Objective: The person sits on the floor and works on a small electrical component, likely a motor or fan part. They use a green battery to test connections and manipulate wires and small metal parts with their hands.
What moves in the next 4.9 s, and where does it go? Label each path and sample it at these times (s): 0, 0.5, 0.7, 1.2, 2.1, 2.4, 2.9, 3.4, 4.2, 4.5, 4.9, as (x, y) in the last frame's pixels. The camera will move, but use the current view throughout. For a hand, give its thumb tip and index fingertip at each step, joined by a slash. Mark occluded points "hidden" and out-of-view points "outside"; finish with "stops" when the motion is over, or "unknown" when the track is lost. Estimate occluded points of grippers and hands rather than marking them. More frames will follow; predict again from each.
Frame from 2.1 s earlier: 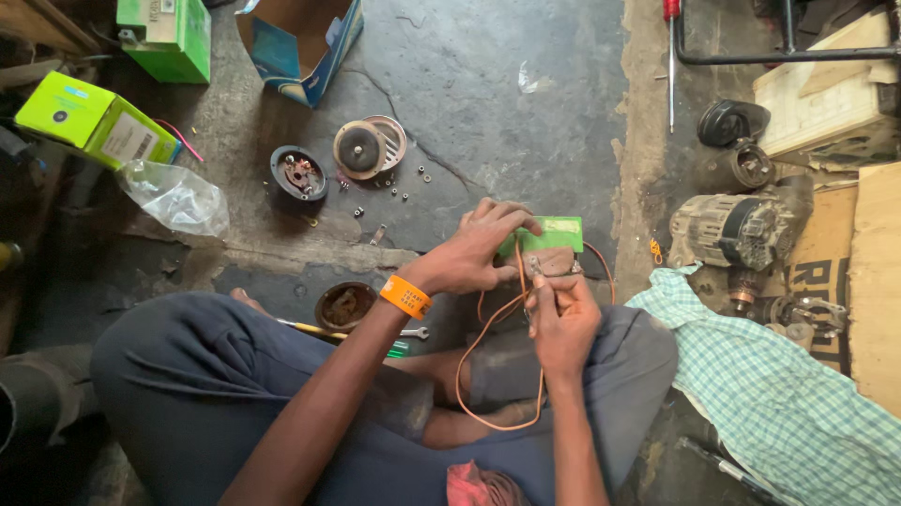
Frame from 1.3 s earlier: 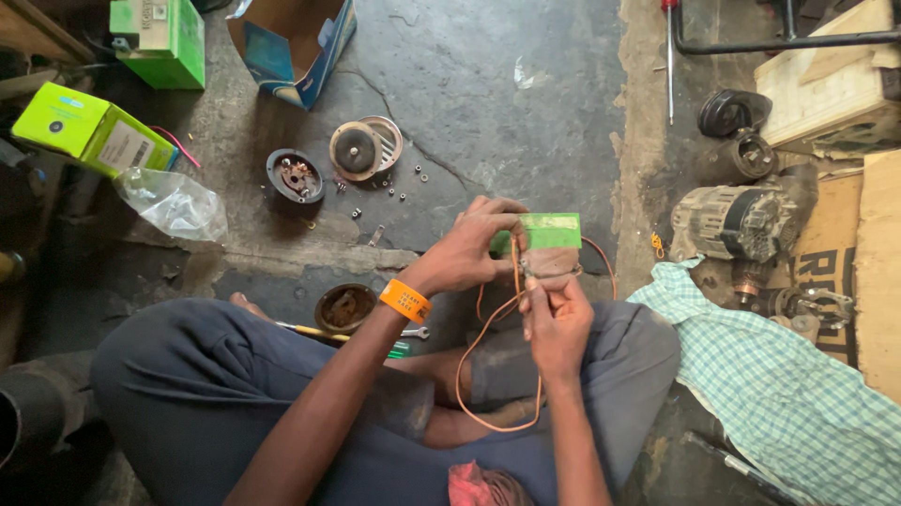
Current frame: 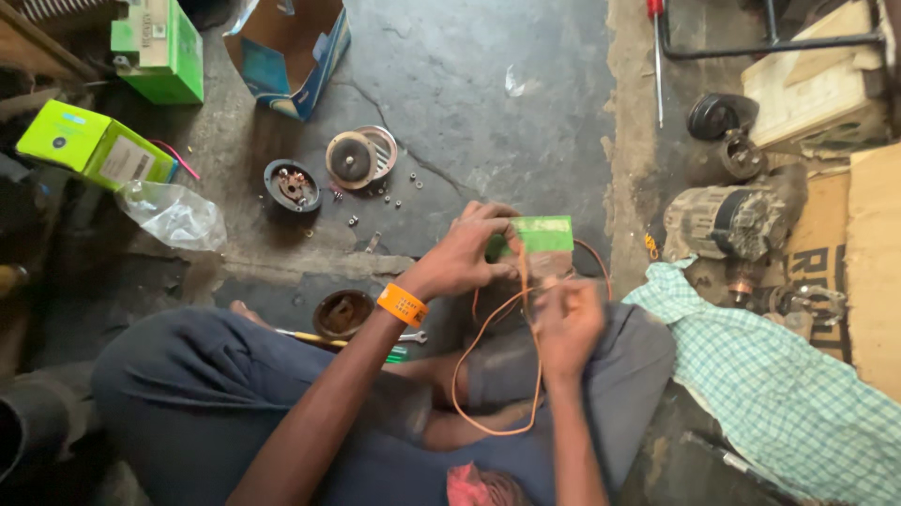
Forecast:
orange wire: (466, 415) (468, 414) (467, 414) (465, 413) (709, 313) (674, 264) stops
silver metal strip with holes: (549, 282) (602, 275) (602, 278) (526, 332) (658, 256) (707, 229) (538, 267) (546, 262) (558, 263) (541, 269) (567, 263)
left hand: (513, 279)/(512, 243) (515, 279)/(513, 250) (516, 278)/(515, 250) (522, 277)/(526, 248) (515, 274)/(519, 246) (515, 274)/(519, 243) (524, 276)/(526, 247) (523, 273)/(532, 255) (519, 276)/(524, 260) stops
right hand: (553, 286)/(557, 292) (603, 288)/(595, 291) (601, 289)/(592, 287) (550, 340)/(547, 334) (804, 174)/(812, 157) (720, 237)/(713, 226) (537, 287)/(544, 280) (547, 276)/(534, 285) (559, 278)/(547, 292) (541, 281)/(530, 295) (561, 281)/(547, 292)

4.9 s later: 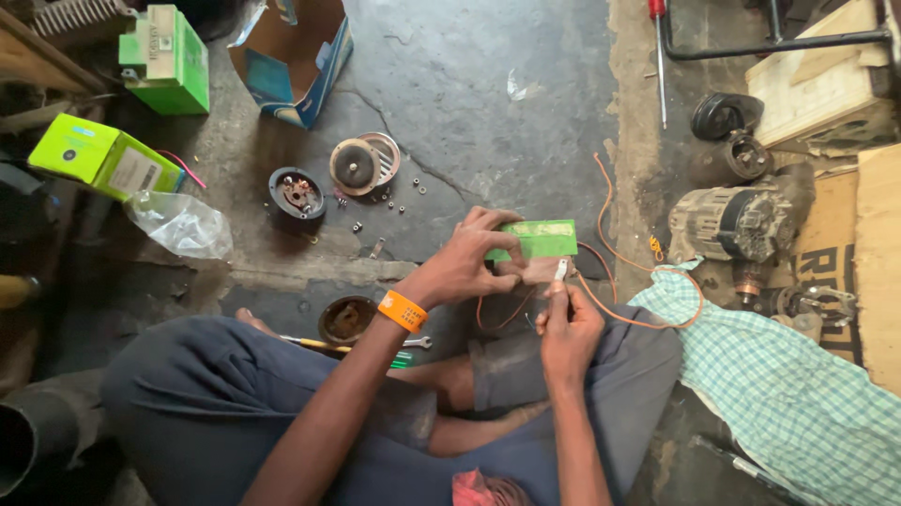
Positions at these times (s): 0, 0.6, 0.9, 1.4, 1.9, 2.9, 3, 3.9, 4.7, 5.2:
silver metal strip with holes: (560, 270) (561, 277) (535, 289) (545, 275) (527, 269) hidden hidden hidden hidden (402, 233)
small dark metal contact piece: (377, 249) (377, 249) (377, 249) (377, 249) (377, 249) (377, 249) hidden hidden (346, 249) (538, 286)
left hand: (510, 284)/(516, 265) (508, 283)/(512, 266) (505, 284)/(509, 267) (509, 285)/(513, 266) (507, 286)/(511, 267) (535, 268)/(536, 244) (534, 265)/(535, 240) (525, 285)/(523, 251) (535, 292)/(535, 252) (532, 290)/(532, 250)
right hand: (554, 288)/(540, 299) (556, 293)/(544, 290) (548, 297)/(542, 289) (545, 286)/(527, 297) (531, 286)/(521, 309) (384, 238)/(390, 231) (394, 240)/(394, 238) (377, 250)/(357, 250) (358, 265)/(352, 250) (542, 303)/(551, 291)

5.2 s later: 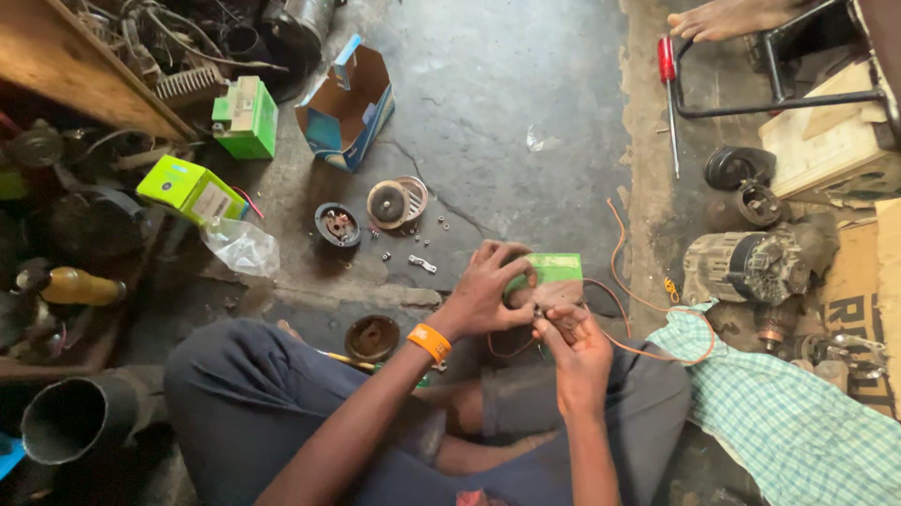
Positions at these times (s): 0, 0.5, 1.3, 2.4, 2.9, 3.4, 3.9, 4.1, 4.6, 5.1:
small dark metal contact piece: (539, 312) (539, 312) (550, 297) (550, 304) (563, 304) (552, 307) (575, 303) (572, 308) (558, 309) (546, 311)
left hand: (530, 314)/(529, 276) (524, 310)/(545, 286) (525, 311)/(543, 286) (522, 309)/(542, 285) stops
right hand: (542, 328)/(552, 317) (544, 320)/(547, 316) (551, 308)/(541, 329) (553, 308)/(548, 329) (557, 308)/(554, 331) (556, 311)/(552, 333) (570, 313)/(561, 311) (571, 319)/(571, 309) (559, 316)/(550, 326) (545, 315)/(536, 323)

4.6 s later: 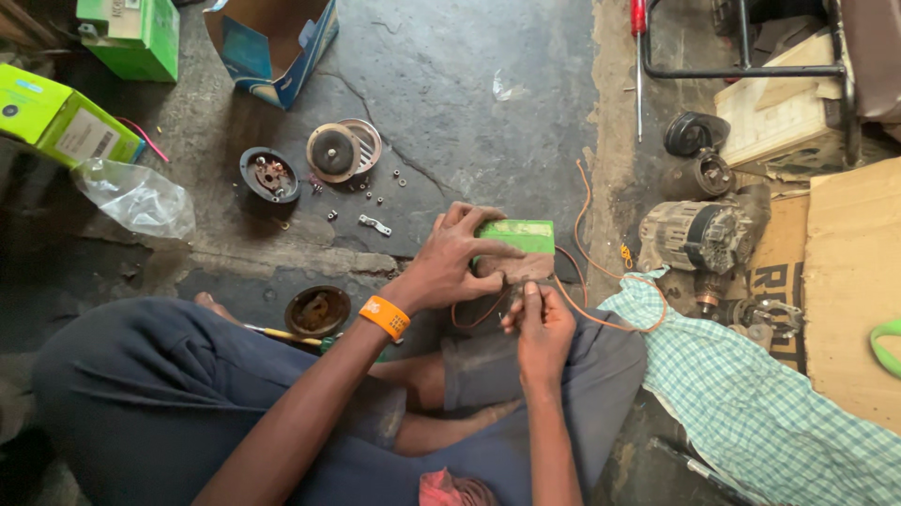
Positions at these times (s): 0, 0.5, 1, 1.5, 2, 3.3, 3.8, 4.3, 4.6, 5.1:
small dark metal contact piece: (529, 280) (519, 282) (535, 279) (519, 278) (531, 272) (536, 274) (517, 274) (531, 273) (553, 283) (579, 295)
right hand: (530, 287)/(519, 296) (519, 286)/(508, 294) (536, 282)/(525, 292) (523, 283)/(506, 293) (528, 275)/(515, 298) (527, 278)/(515, 299) (527, 276)/(513, 301) (518, 278)/(506, 300) (557, 287)/(552, 315) (587, 301)/(580, 327)

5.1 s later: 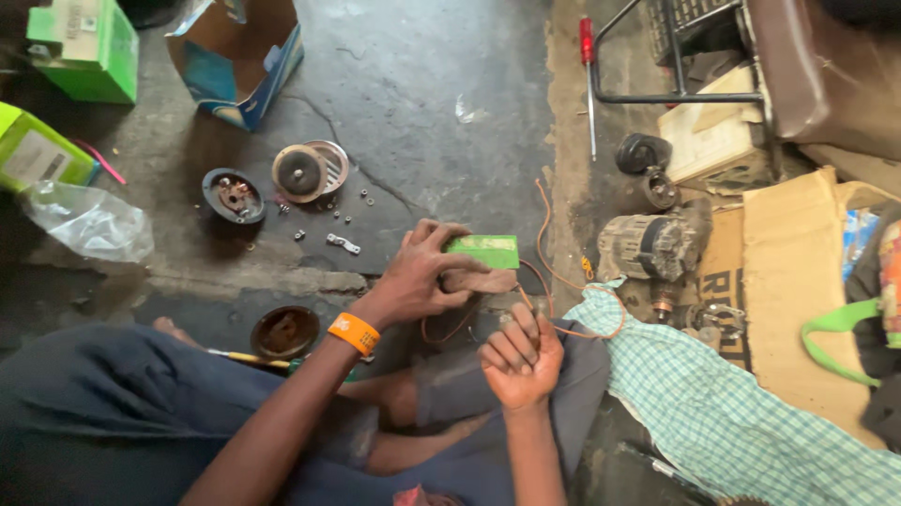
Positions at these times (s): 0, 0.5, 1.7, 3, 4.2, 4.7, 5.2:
small dark metal contact piece: (536, 308) (493, 292) (484, 301) (475, 309) hidden hidden hidden
left hand: (463, 299)/(479, 270) (465, 299)/(480, 271) (460, 303)/(478, 273) (462, 305)/(475, 275) (483, 300)/(485, 266) (476, 301)/(489, 268) (470, 302)/(486, 268)
right hand: (544, 313)/(539, 338) (488, 293)/(479, 321) (492, 305)/(482, 306) (484, 311)/(472, 324) (240, 257)/(238, 245) (239, 261)/(239, 254) (237, 268)/(239, 257)

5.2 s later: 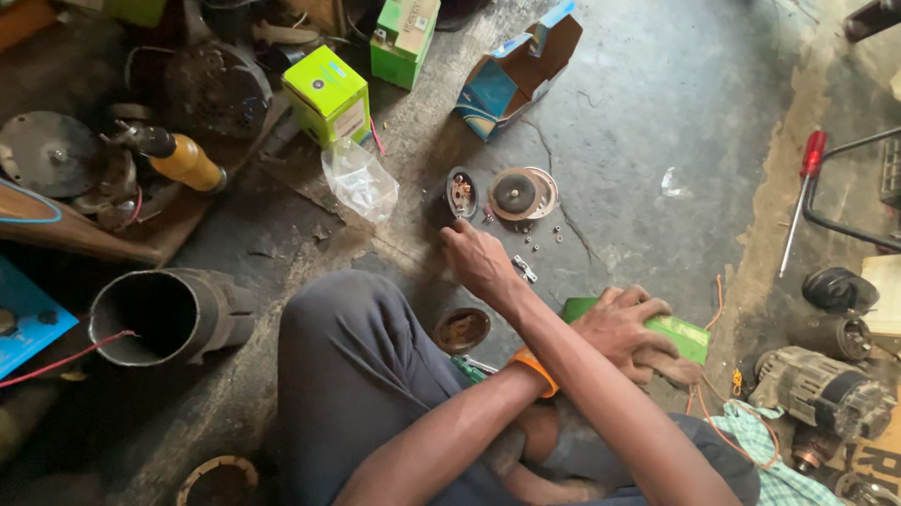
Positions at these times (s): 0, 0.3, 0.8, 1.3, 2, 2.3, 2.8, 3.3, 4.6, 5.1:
small brass contact piece: hidden hidden hidden hidden (673, 390) (662, 394) (652, 382) stops
left hand: (638, 377)/(671, 355) (643, 376)/(674, 353) (647, 376)/(686, 366) (642, 384)/(676, 363) stops
right hand: (445, 251)/(449, 242) (448, 261)/(448, 250) (621, 354)/(622, 346) (659, 387)/(658, 388) (687, 401)/(682, 386) (686, 399)/(678, 392) (668, 396)/(670, 391) (663, 382)/(664, 388) (662, 390)/(674, 388) (659, 388)/(665, 385)

